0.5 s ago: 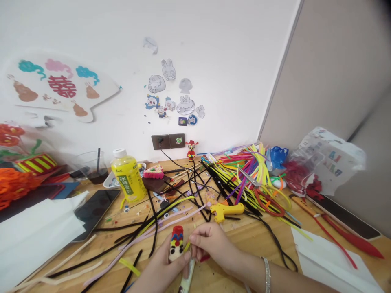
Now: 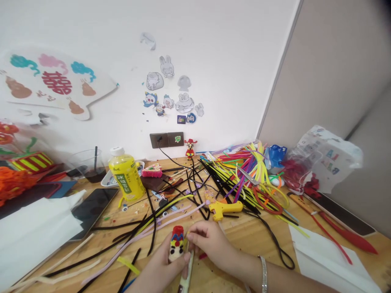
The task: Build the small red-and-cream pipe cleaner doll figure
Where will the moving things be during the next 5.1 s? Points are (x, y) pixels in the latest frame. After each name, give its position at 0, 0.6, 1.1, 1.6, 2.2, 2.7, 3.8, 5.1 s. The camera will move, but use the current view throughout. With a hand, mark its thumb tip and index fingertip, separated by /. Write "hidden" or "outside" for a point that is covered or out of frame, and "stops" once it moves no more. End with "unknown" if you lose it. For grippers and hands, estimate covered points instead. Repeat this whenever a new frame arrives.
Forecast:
left hand: (192, 252)/(190, 239) (193, 254)/(192, 239) (191, 254)/(191, 235) (192, 254)/(192, 240) (192, 249)/(188, 242) (191, 246)/(187, 243) (192, 249)/(187, 243) (191, 248)/(184, 246)
right hand: (186, 236)/(186, 243) (187, 237)/(187, 248) (188, 236)/(186, 246) (189, 236)/(187, 244) (189, 241)/(184, 242) (195, 246)/(197, 245) (190, 250)/(196, 245) (193, 240)/(198, 243)

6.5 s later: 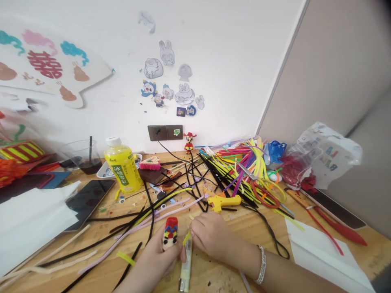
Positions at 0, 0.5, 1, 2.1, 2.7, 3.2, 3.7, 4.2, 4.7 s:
red-and-cream pipe cleaner doll: (170, 232) (171, 231) (171, 234) (171, 234) (172, 236) (173, 236) (176, 240) (177, 241) (181, 253)
left hand: (187, 240)/(181, 242) (185, 243)/(182, 245) (183, 245)/(183, 237) (185, 239)/(184, 238) (185, 240)/(183, 240) (184, 240)/(182, 240) (185, 243)/(183, 246) (183, 246)/(183, 246) (185, 257)/(184, 255)
right hand: (191, 231)/(195, 236) (190, 238)/(192, 239) (193, 240)/(196, 242) (194, 228)/(194, 233) (195, 231)/(196, 236) (196, 230)/(195, 235) (195, 229)/(196, 237) (196, 228)/(197, 236) (193, 232)/(194, 242)

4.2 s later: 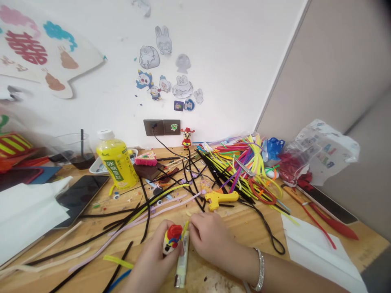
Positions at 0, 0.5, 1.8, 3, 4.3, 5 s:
red-and-cream pipe cleaner doll: (173, 238) (177, 249) (163, 230) (165, 226) (163, 225) (161, 223)
yellow pipe cleaner: (185, 231) (184, 231) (181, 235) (181, 235) (179, 242) (179, 239)
left hand: (179, 242)/(179, 242) (181, 253)/(180, 251) (185, 231)/(175, 243) (183, 235)/(176, 246) (179, 234)/(174, 236) (177, 232)/(172, 237)
right hand: (192, 224)/(193, 232) (189, 228)/(190, 238) (185, 233)/(185, 238) (186, 231)/(191, 232) (184, 251)/(191, 246) (186, 240)/(189, 242)

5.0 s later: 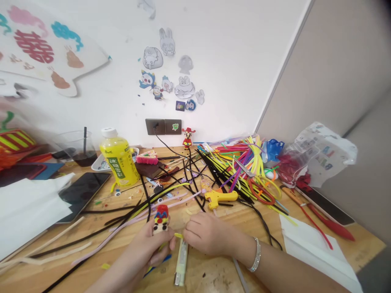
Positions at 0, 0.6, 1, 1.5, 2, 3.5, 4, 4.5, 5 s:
red-and-cream pipe cleaner doll: (161, 220) (163, 228) (160, 225) (162, 230) (163, 230) (172, 241) (167, 238) (168, 236) (157, 236)
yellow pipe cleaner: (178, 236) (181, 232) (179, 231) (181, 233) (181, 235) (182, 227) (185, 229) (183, 229) (178, 220)
cream lighter: (181, 261) (181, 261) (181, 261) (181, 261) (181, 261) (197, 212) (198, 211) (202, 209) (198, 209)
left hand: (177, 229)/(172, 234) (184, 231)/(175, 232) (181, 227)/(171, 228) (184, 232)/(174, 233) (185, 233)/(176, 238) (168, 245)/(174, 238) (184, 236)/(176, 238) (181, 234)/(174, 235) (172, 223)/(162, 231)
right hand: (186, 238)/(189, 239) (186, 223)/(187, 231) (184, 231)/(186, 236) (184, 226)/(189, 241) (181, 228)/(191, 242) (185, 219)/(188, 221) (187, 222)/(186, 226) (186, 217)/(189, 222) (199, 205)/(200, 223)

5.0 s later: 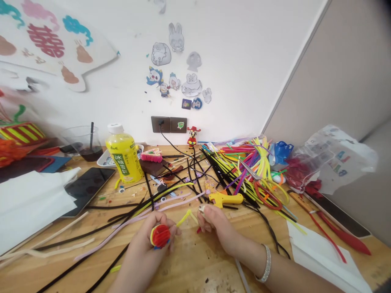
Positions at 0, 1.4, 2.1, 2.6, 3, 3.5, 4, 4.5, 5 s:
red-and-cream pipe cleaner doll: (160, 236) (156, 235) (158, 225) (168, 253) (171, 258) (177, 267) (156, 235) (143, 217) (142, 213)
yellow pipe cleaner: (182, 221) (183, 222) (182, 227) (182, 225) (182, 225) (183, 226) (179, 220) (170, 213) (169, 212)
cream lighter: (203, 211) (195, 216) (196, 215) (194, 220) (193, 218) (196, 219) (195, 224) (198, 251) (198, 251)
left hand: (176, 224)/(166, 231) (178, 226)/(165, 231) (182, 228)/(172, 225) (172, 243)/(166, 246) (165, 249)/(169, 249) (167, 245)/(182, 238) (172, 227)/(162, 231) (169, 214)/(162, 213) (170, 217)/(162, 211)
right hand: (204, 207)/(205, 225) (196, 218)/(205, 232) (196, 216)/(205, 230) (195, 221)/(205, 233) (194, 221)/(203, 234) (198, 218)/(207, 232) (190, 232)/(198, 232) (222, 186)/(220, 187) (263, 188)/(262, 181)

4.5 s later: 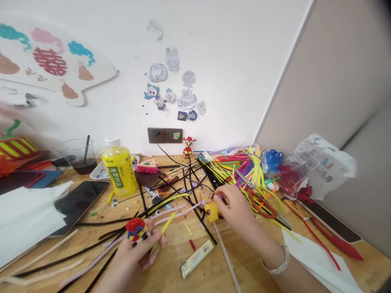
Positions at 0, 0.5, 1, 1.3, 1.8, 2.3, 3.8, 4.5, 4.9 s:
red-and-cream pipe cleaner doll: (137, 232) (137, 228) (131, 231) (130, 234) (132, 237) (133, 236) (154, 254) (145, 254) (112, 249)
yellow pipe cleaner: (165, 227) (164, 226) (160, 224) (160, 228) (163, 231) (162, 235) hidden hidden (125, 223)
red-handled scissors: (254, 190) (253, 187) (242, 173) (198, 224) (196, 225) (195, 231) (181, 236) (183, 233) (189, 227)
left hand: (164, 227)/(157, 227) (165, 231)/(157, 225) (156, 226)/(152, 225) (158, 229)/(151, 232) (160, 233)/(156, 235) (161, 235)/(159, 236) (144, 240)/(158, 234) (153, 232)/(157, 231) (140, 223)/(136, 215)
right hand: (217, 196)/(215, 198) (258, 197)/(257, 189) (240, 185)/(241, 170) (205, 253)/(195, 216) (202, 258)/(194, 221) (200, 271)/(190, 225) (192, 245)/(187, 221) (192, 244)/(190, 217) (200, 239)/(192, 219)

